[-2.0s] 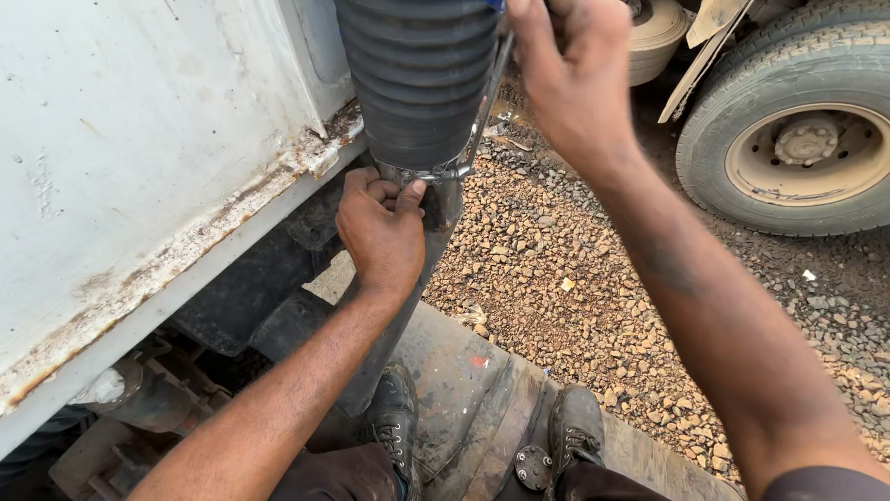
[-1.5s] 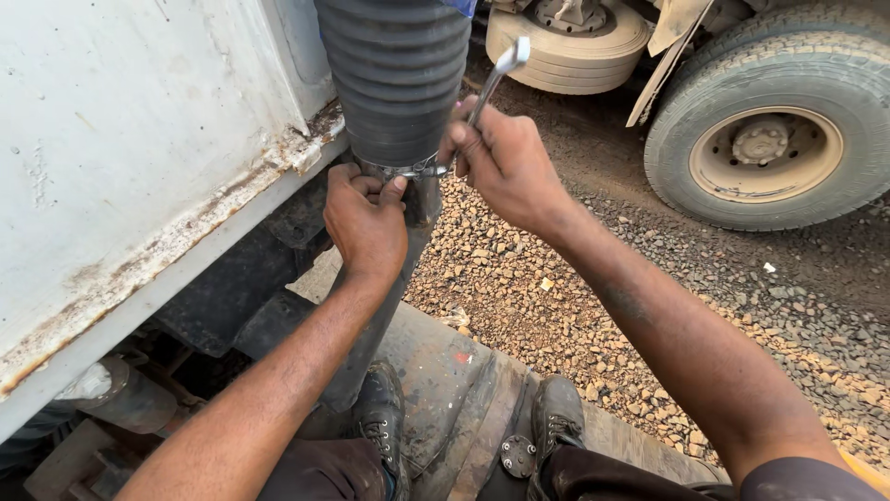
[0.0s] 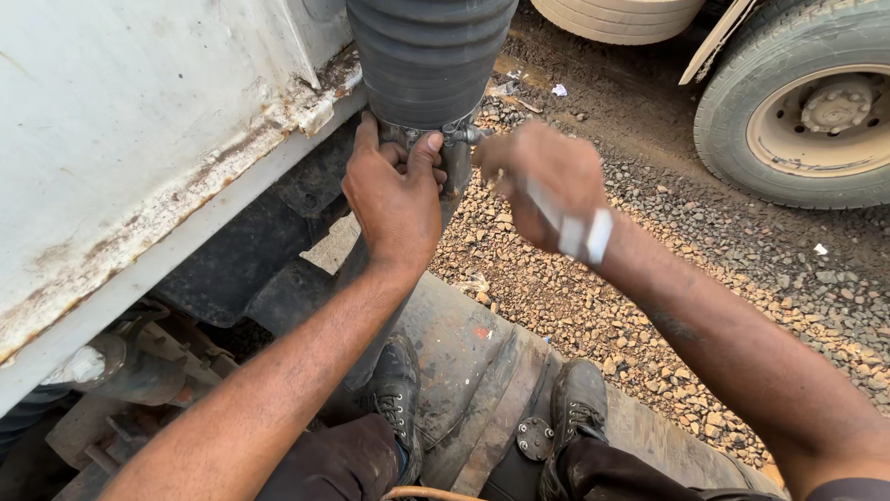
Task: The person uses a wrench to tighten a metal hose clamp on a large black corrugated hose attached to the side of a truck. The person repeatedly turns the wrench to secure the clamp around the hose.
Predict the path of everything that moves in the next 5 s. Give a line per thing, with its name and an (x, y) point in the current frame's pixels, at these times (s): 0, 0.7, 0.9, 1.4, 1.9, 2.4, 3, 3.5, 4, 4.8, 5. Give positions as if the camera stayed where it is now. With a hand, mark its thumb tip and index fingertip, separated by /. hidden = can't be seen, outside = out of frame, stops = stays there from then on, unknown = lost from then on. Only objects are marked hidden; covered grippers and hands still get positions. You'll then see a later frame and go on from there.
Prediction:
silver offset ring wrench: (537, 195) (520, 88) (529, 156) (515, 237) (533, 218) (507, 58) (548, 200) (520, 232) (498, 56) (550, 157) (527, 225)
right hand: (490, 139)/(489, 160) (500, 101)/(497, 116) (499, 139)/(502, 151) (488, 233)/(495, 206) (490, 201)/(496, 188) (477, 66)/(490, 100) (508, 171)/(500, 170) (487, 223)/(496, 200) (486, 38)/(479, 86) (515, 140)/(507, 148) (493, 212)/(501, 197)

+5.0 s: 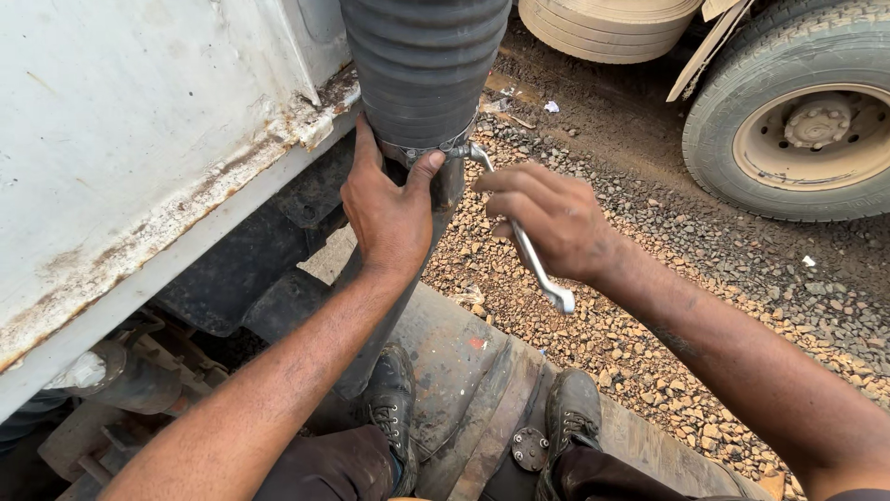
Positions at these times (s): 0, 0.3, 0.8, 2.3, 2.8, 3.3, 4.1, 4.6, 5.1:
silver offset ring wrench: (519, 234) (505, 246) (497, 241) hidden hidden hidden (528, 244) hidden hidden
right hand: (486, 221)/(493, 207) (492, 237)/(493, 221) (485, 248)/(487, 231) unknown

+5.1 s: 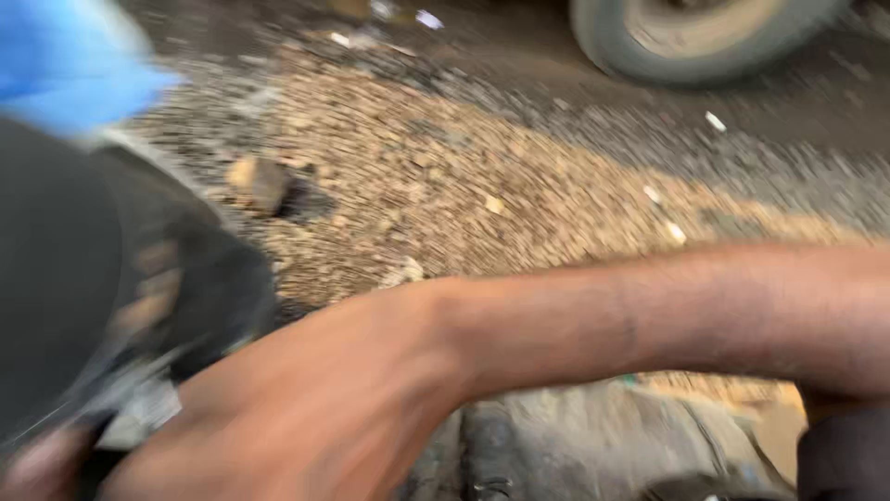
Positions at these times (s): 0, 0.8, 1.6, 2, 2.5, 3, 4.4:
silver offset ring wrench: hidden (295, 439) (238, 209) (340, 401) (346, 407) (330, 417) (115, 180)
left hand: (123, 358)/(11, 326) (129, 343)/outside (142, 331)/outside (120, 342)/outside (121, 341)/outside outside outside
right hand: outside (173, 422)/(195, 396) (171, 243)/(206, 285) (265, 409)/(265, 374) (283, 422)/(291, 375) (262, 437)/(272, 386) (63, 239)/(160, 280)

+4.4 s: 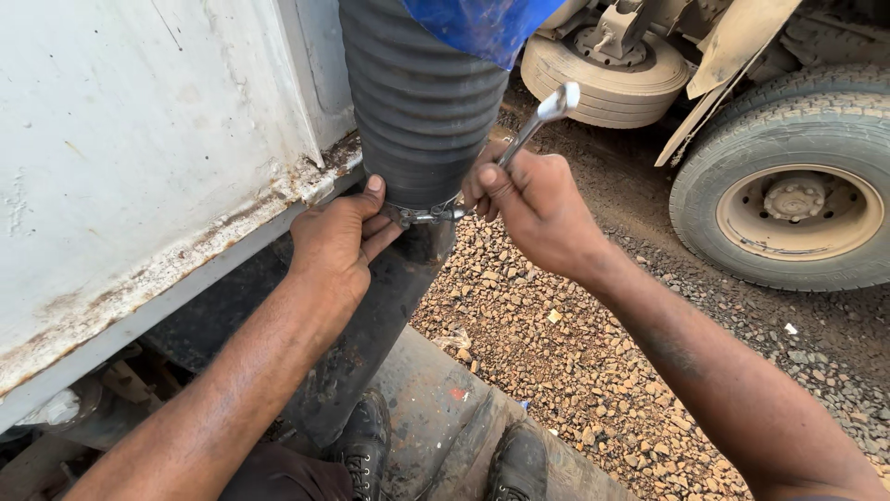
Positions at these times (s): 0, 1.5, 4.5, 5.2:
silver offset ring wrench: (509, 153) (503, 305) (486, 293) (532, 251)
left hand: (381, 183)/(379, 192) (376, 172)/(377, 197) (403, 136)/(413, 175) (384, 167)/(397, 189)
right hand: (480, 165)/(485, 198) (470, 288)/(476, 268) (434, 281)/(443, 253) (509, 219)/(492, 231)

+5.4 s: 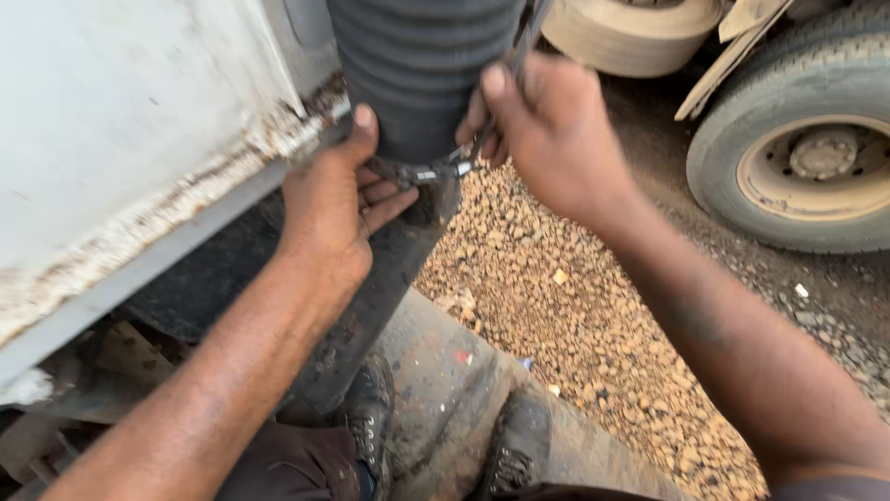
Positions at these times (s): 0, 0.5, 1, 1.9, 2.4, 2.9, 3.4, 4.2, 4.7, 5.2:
silver offset ring wrench: (513, 74) (533, 131) (548, 126) (516, 276) (517, 64) (550, 160) (526, 264) (507, 273) (525, 92) (555, 209)
right hand: (495, 74)/(487, 129) (500, 130)/(494, 159) (510, 130)/(505, 155) (486, 270)/(496, 248) (494, 68)/(483, 123) (517, 151)/(503, 167) (491, 252)/(500, 238) (476, 269)/(481, 246) (493, 101)/(490, 139) (510, 188)/(500, 193)

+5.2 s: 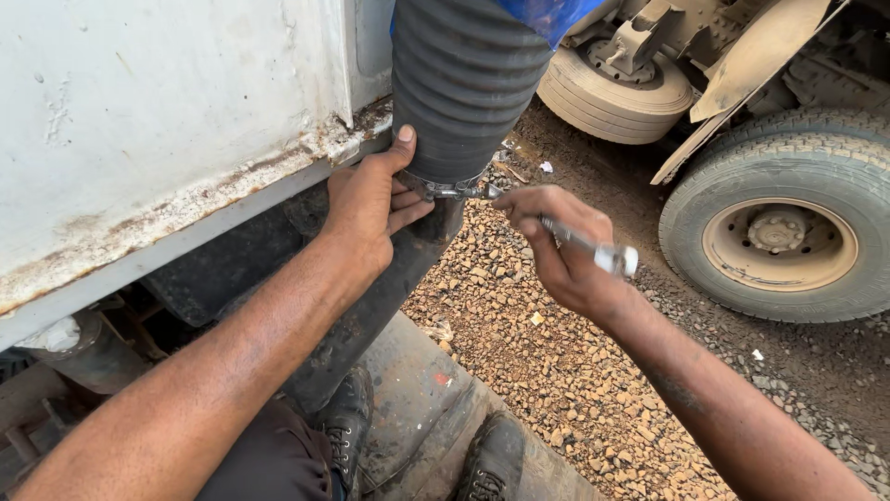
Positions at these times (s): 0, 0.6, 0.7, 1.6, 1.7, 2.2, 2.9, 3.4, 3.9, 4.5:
silver offset ring wrench: (559, 231) (518, 281) (522, 277) (562, 193) (562, 226) (513, 282) (542, 118) (558, 191) (513, 283) (556, 162)
right hand: (523, 210)/(513, 214) (485, 270)/(497, 258) (489, 255)/(498, 249) (530, 182)/(518, 193) (527, 206)/(515, 208) (487, 269)/(492, 253) (514, 133)/(504, 161) (528, 184)/(512, 196) (491, 272)/(498, 263) (517, 150)/(512, 140)

